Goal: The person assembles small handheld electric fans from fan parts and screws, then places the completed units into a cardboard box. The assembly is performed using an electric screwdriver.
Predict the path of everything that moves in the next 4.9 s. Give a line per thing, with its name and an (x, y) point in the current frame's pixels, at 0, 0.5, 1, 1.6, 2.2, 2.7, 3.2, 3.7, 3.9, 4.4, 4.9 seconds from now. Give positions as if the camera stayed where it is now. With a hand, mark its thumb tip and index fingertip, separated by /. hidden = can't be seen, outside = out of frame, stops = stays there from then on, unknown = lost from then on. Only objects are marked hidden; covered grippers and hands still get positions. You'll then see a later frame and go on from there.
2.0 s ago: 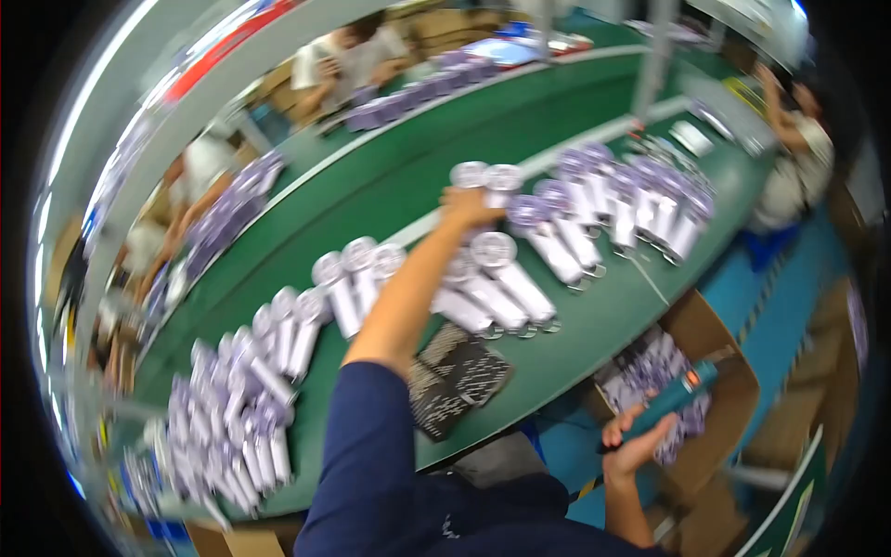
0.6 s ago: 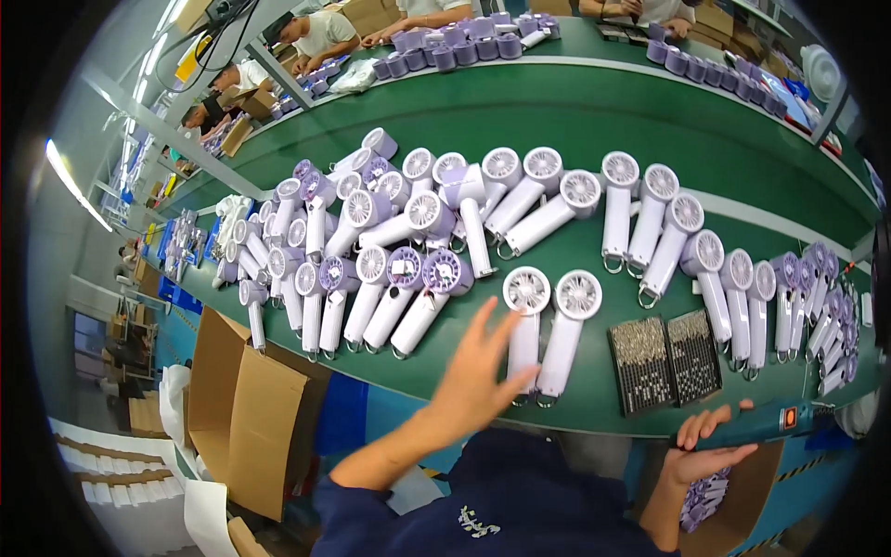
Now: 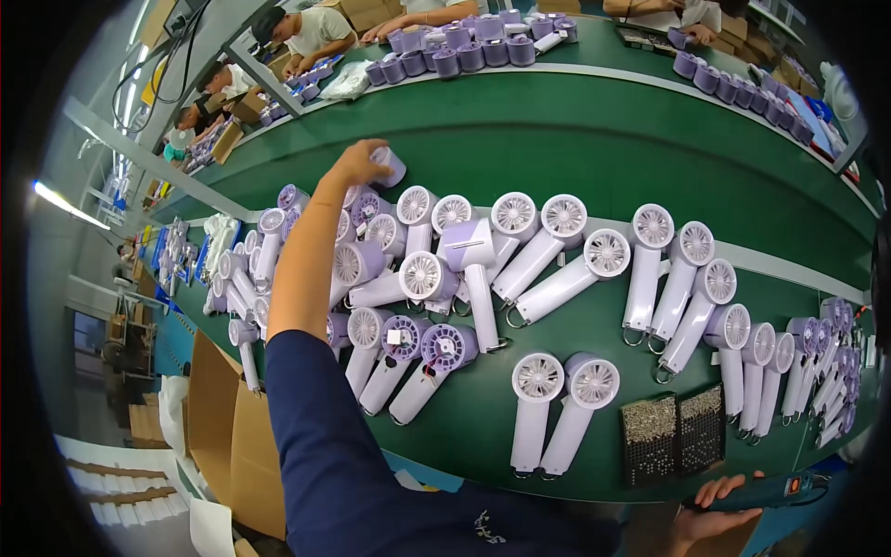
teal electric screwdriver: (759, 493) (755, 497) (752, 500) (761, 524) (737, 488) (733, 486) (730, 493) (714, 518) (681, 525) (683, 515) (687, 479)
white and lilac handheld fan: (380, 168) (360, 144) (394, 222) hidden hidden hidden hidden hidden hidden hidden (405, 206)
left hand: (388, 174)/(381, 142) (371, 157)/(366, 110) (422, 240)/(419, 188) (536, 476)/(540, 438) (581, 467)/(589, 422) (577, 466)/(591, 425) (573, 464)/(594, 421) (583, 464)/(605, 425) (589, 462)/(608, 424) (607, 455)/(616, 426) (607, 458)/(610, 415)
right hand: (760, 504)/(761, 468) (757, 509)/(757, 470) (754, 512)/(753, 471) (762, 556)/(781, 486) (744, 516)/(748, 443) (738, 515)/(744, 448) (738, 512)/(744, 448) (723, 550)/(734, 485) (700, 546)/(690, 503) (672, 547)/(665, 497) (691, 516)/(674, 466)

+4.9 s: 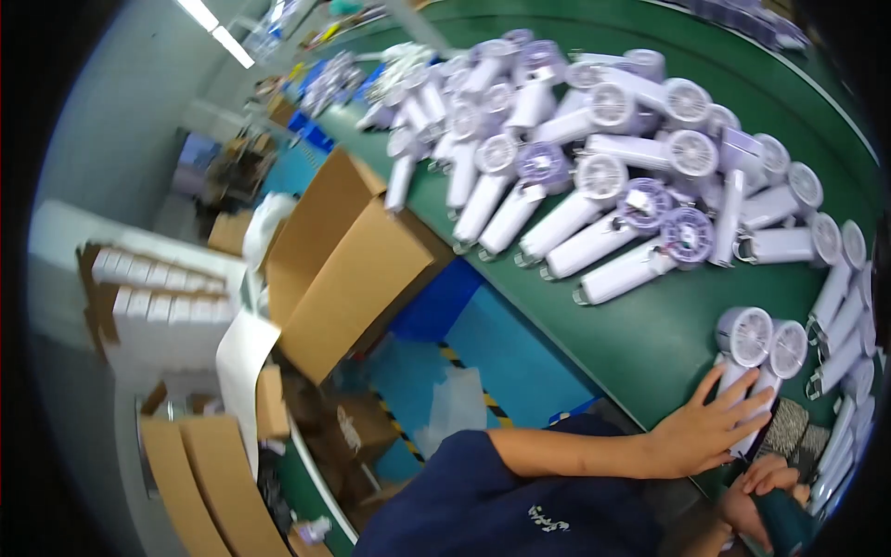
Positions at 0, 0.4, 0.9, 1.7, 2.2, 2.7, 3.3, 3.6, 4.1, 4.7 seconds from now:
teal electric screwdriver: (782, 515) hidden hidden hidden (767, 533) (743, 547) (743, 542) outside hidden outside
white and lilac handheld fan: (626, 64) (626, 64) (626, 64) (626, 64) (626, 64) (626, 64) (626, 64) (768, 127) outside (466, 61)
left hand: (727, 458)/(766, 412) (706, 448)/(742, 407) unknown

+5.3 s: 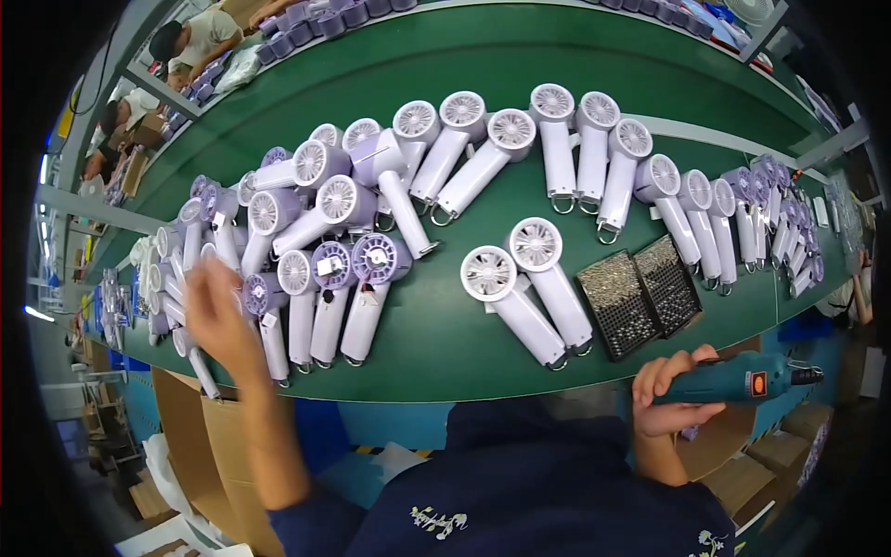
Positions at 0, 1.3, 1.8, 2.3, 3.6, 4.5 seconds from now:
teal electric screwdriver: (724, 382) (713, 365) (639, 363) (572, 351) (750, 345) (760, 346)
white and lilac handheld fan: (512, 304) (507, 310) (556, 333) (544, 331) (595, 329) (595, 329)
white and lilac handheld fan: (550, 278) (547, 291) (505, 325) (489, 325) (512, 333) (512, 333)
left hand: (228, 275)/(229, 268) (558, 334)/(534, 297) (496, 357)/(530, 324) (483, 352)/(511, 337) (577, 389)/(569, 344) (582, 385)/(580, 345)
right hand: (724, 413)/(696, 350) (756, 369)/(713, 342) (600, 398)/(611, 363) (543, 393)/(568, 364) (774, 377)/(760, 293) (783, 386)/(771, 297)

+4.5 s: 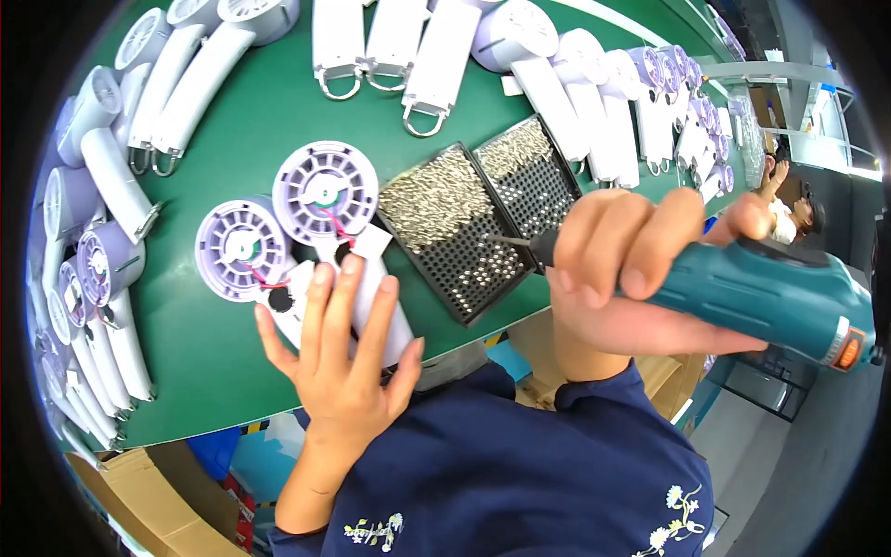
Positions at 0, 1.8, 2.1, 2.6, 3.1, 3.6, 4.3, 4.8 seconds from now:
teal electric screwdriver: (731, 290) (504, 56) (773, 222) (751, 185) (747, 188) (749, 187) (819, 286) (655, 31)
left hand: (408, 340)/(385, 285) (374, 336)/(360, 260) (408, 364)/(402, 290) (394, 380)/(385, 303) (395, 381)/(385, 303) (397, 378)/(386, 298) (423, 366)/(414, 298) (432, 363)/(418, 301)
right hand: (764, 356)/(768, 203) (606, 193)/(414, 62) (777, 288)/(778, 163) (766, 239)/(712, 137) (763, 243)/(722, 124) (761, 243)/(719, 120) unknown

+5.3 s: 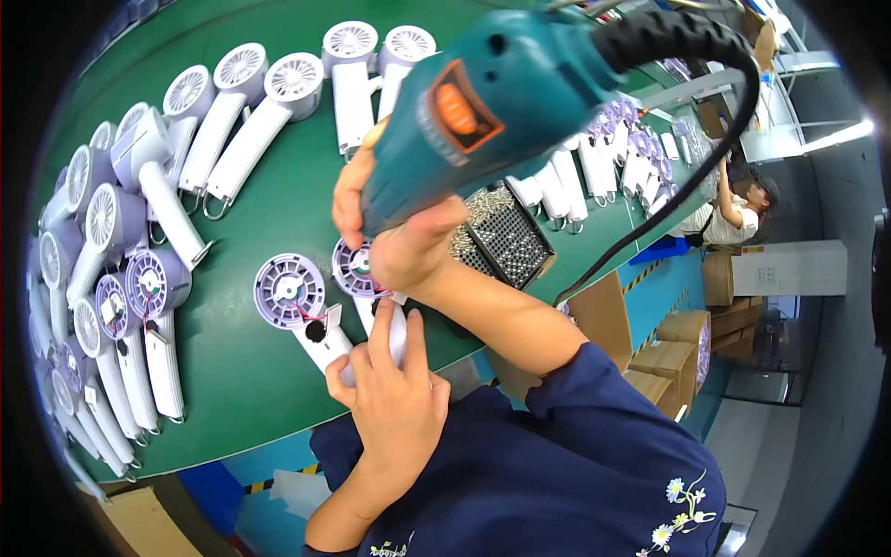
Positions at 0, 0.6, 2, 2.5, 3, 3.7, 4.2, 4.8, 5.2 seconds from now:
teal electric screwdriver: (459, 125) (666, 182) (619, 258) (623, 268) (621, 264) (656, 270) (555, 210) (493, 202) (469, 187)
left hand: (421, 376)/(412, 321) (413, 379)/(406, 323) (410, 378)/(405, 319) (414, 376)/(410, 327) (416, 374)/(410, 327) (420, 373)/(412, 326) (432, 364)/(419, 319) (454, 345)/(436, 304) (450, 343)/(427, 297)
right hand: (475, 229)/(359, 135) (682, 241)/(593, 109) (652, 300)/(593, 206) (649, 306)/(585, 226) (654, 299)/(599, 212) (690, 310)/(647, 209) (630, 271)/(458, 123) (524, 253)/(428, 175) (499, 245)/(403, 173)

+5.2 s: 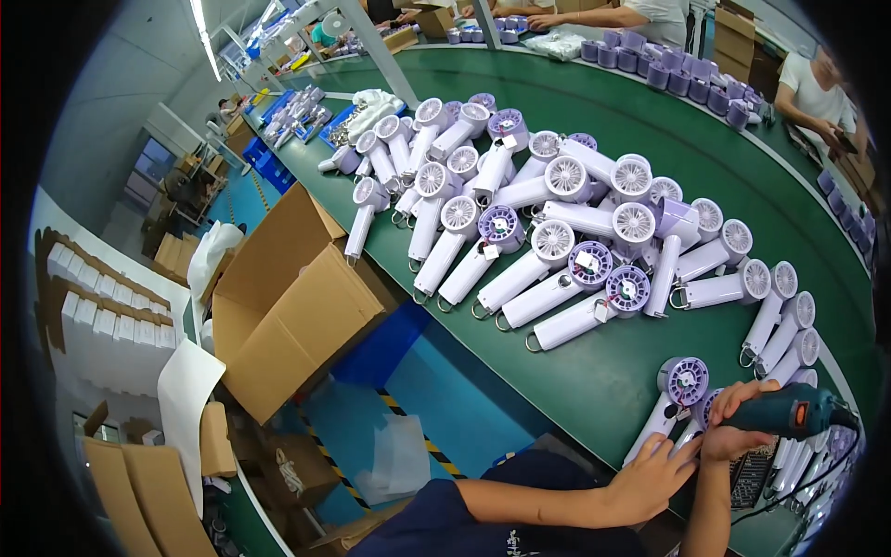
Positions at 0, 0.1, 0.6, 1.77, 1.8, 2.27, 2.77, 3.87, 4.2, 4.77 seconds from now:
teal electric screwdriver: (777, 412) (775, 411) (803, 517) (769, 517) (771, 518) (786, 480) (781, 437) (783, 460) (787, 515) (787, 517)
white and lilac handheld fan: (670, 408) (670, 408) (670, 408) (665, 416) (664, 417) (662, 432) (660, 420) (684, 448) (664, 429) (666, 433)
left hand: (666, 492)/(692, 455) (666, 491)/(692, 455) (664, 472)/(688, 440) (625, 457)/(659, 428) (623, 459)/(658, 429) (623, 474)/(658, 447) (630, 469)/(660, 438) (660, 467)/(681, 391) (642, 446)/(662, 376) (645, 452)/(660, 380)

